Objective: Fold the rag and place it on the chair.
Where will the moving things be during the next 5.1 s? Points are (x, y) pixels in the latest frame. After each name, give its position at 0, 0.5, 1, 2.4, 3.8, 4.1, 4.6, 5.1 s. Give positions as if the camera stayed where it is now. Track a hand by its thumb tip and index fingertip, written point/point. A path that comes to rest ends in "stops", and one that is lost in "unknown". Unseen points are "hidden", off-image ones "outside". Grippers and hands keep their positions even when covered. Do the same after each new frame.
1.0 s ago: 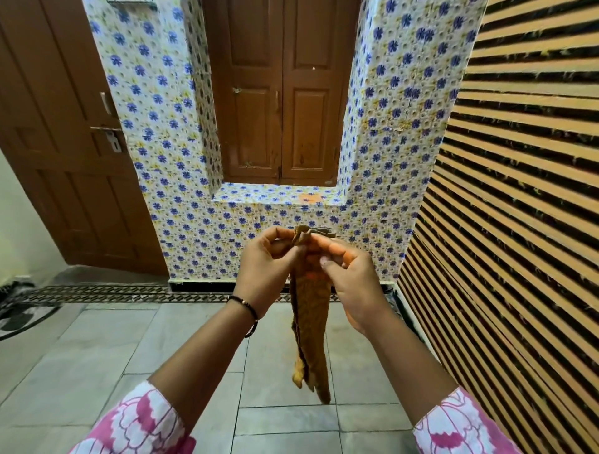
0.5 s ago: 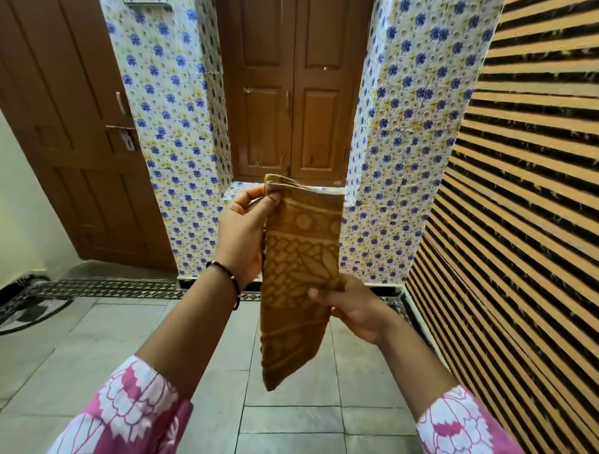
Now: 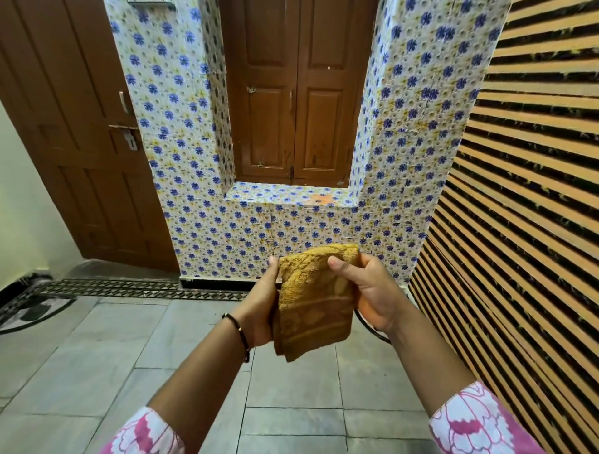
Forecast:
mustard yellow patterned rag: (315, 298) (327, 288) (333, 275) outside hidden hidden hidden hidden
left hand: (281, 254)/(321, 287) (307, 260)/(289, 233) (300, 241)/(286, 207) outside unknown
right hand: (328, 261)/(321, 258) (349, 272)/(345, 260) (362, 249)/(363, 233) outside unknown

